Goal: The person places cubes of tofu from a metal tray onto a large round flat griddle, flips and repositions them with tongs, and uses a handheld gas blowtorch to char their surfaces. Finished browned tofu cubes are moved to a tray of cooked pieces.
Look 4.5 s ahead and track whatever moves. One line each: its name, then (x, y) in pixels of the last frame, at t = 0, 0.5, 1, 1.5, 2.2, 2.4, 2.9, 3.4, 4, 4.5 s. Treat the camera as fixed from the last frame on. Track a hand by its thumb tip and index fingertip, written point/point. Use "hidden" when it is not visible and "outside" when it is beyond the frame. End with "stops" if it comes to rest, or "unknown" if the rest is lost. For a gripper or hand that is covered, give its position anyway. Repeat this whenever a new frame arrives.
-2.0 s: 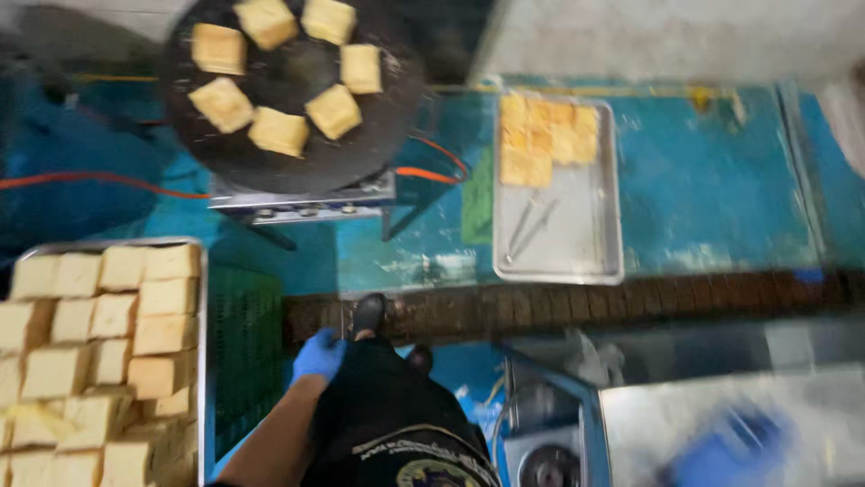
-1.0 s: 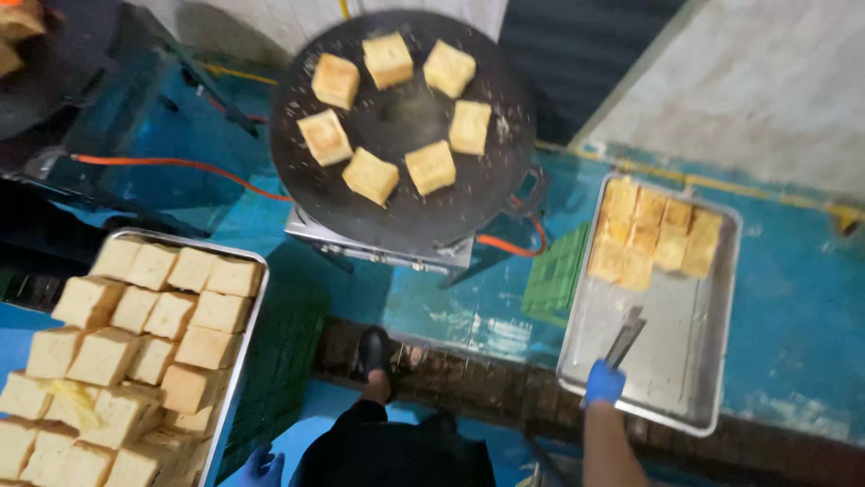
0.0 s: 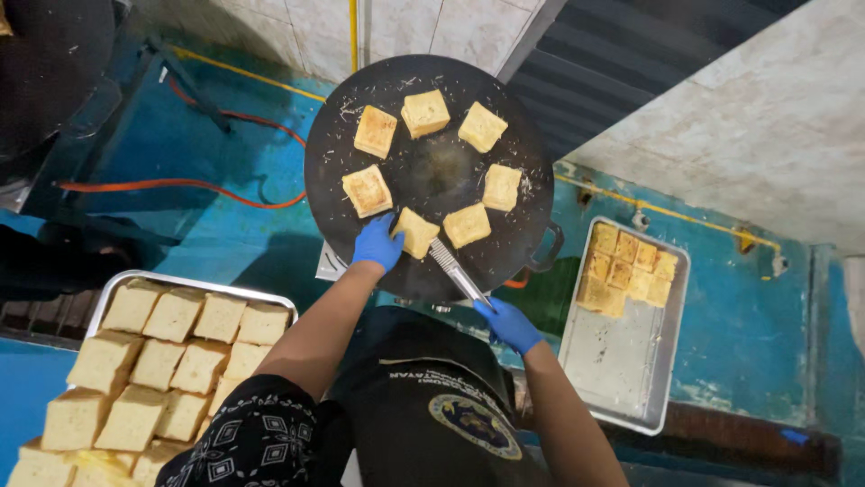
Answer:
metal tongs: (459, 276) (458, 260) (464, 256) (468, 289) (489, 278) (485, 273) (500, 273) (506, 264) (509, 243) (493, 230)
pale tofu cube: (466, 225) (466, 225) (466, 225) (466, 225) (466, 225) (464, 220) (475, 219) (468, 203) (473, 193) (470, 184)
left hand: (405, 230)/(394, 208) (407, 225)/(400, 206) (394, 233)/(385, 213) (400, 274)/(386, 234) (448, 266)/(452, 232) (455, 265)/(459, 233) (455, 247)/(452, 216) (452, 239)/(453, 219) (452, 206)/(443, 185) (446, 200)/(438, 183)
right hand: (474, 302)/(474, 305) (481, 279)/(479, 289) (499, 287)/(490, 256) (505, 329)/(499, 292) (501, 314)/(495, 317) (496, 307)/(490, 309) (506, 312)/(516, 291) (510, 301)/(520, 281) (526, 261)/(519, 263) (511, 254)/(504, 241)

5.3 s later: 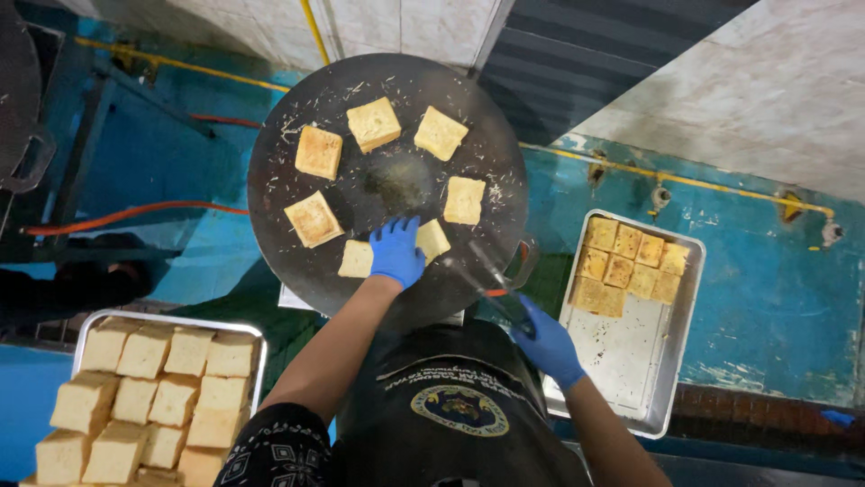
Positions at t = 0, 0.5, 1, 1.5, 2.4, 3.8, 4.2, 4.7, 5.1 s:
metal tongs: (489, 284) (521, 220) (514, 199) (534, 224) (516, 162) (503, 146) (498, 173) (446, 167) (428, 168)
pale tofu cube: (464, 200) (468, 197) (467, 182) (469, 205) stops
left hand: (420, 252)/(417, 215) (466, 223)/(458, 191) (455, 210)/(442, 173) (456, 233)/(448, 198) (473, 281)/(464, 242) (477, 302)/(464, 261) (469, 310)/(456, 270) (447, 324)/(440, 281) (395, 326)/(394, 285)
right hand: (515, 327)/(521, 292) (548, 235)/(547, 244) (538, 222)/(535, 197) (581, 245)/(565, 211) (540, 178)/(536, 184) (554, 159)/(532, 134) (529, 203)/(526, 174) (466, 192)/(474, 173) (433, 182)/(430, 188)

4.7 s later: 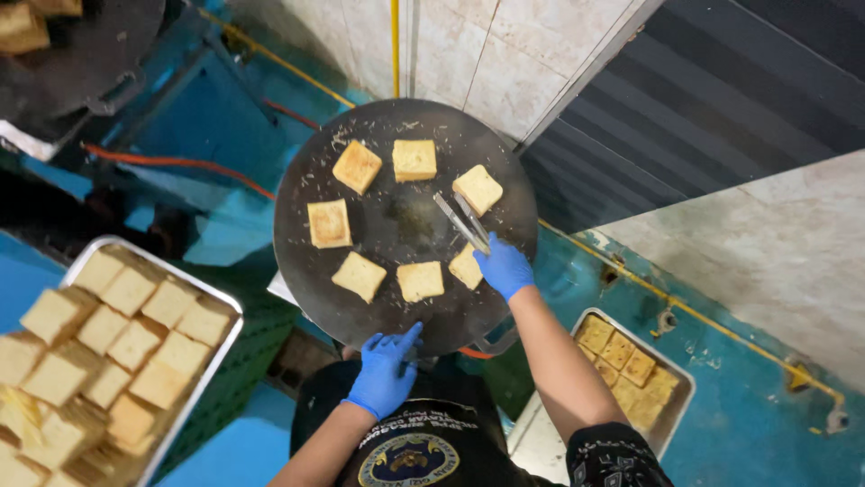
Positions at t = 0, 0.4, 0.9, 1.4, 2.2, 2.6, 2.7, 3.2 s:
metal tongs: (464, 223) (446, 219) (444, 209) (453, 193) (449, 186) (420, 199) (420, 200) (408, 187)
pale tofu cube: (415, 160) (415, 160) (407, 154) (426, 145) (420, 156) stops
left hand: (410, 369)/(418, 325) (361, 353)/(374, 313) (305, 338)/(320, 300) (303, 335)/(317, 297) (313, 335)/(329, 300) (303, 336)/(317, 305) (302, 339)/(316, 308) (314, 334)/(324, 302)
right hand: (474, 252)/(487, 238) (446, 233)/(443, 237) (446, 219)/(443, 224) (448, 219)/(459, 210) (445, 225)/(460, 211) (438, 220)/(441, 224) (436, 214)/(439, 221) (424, 205)/(426, 204)

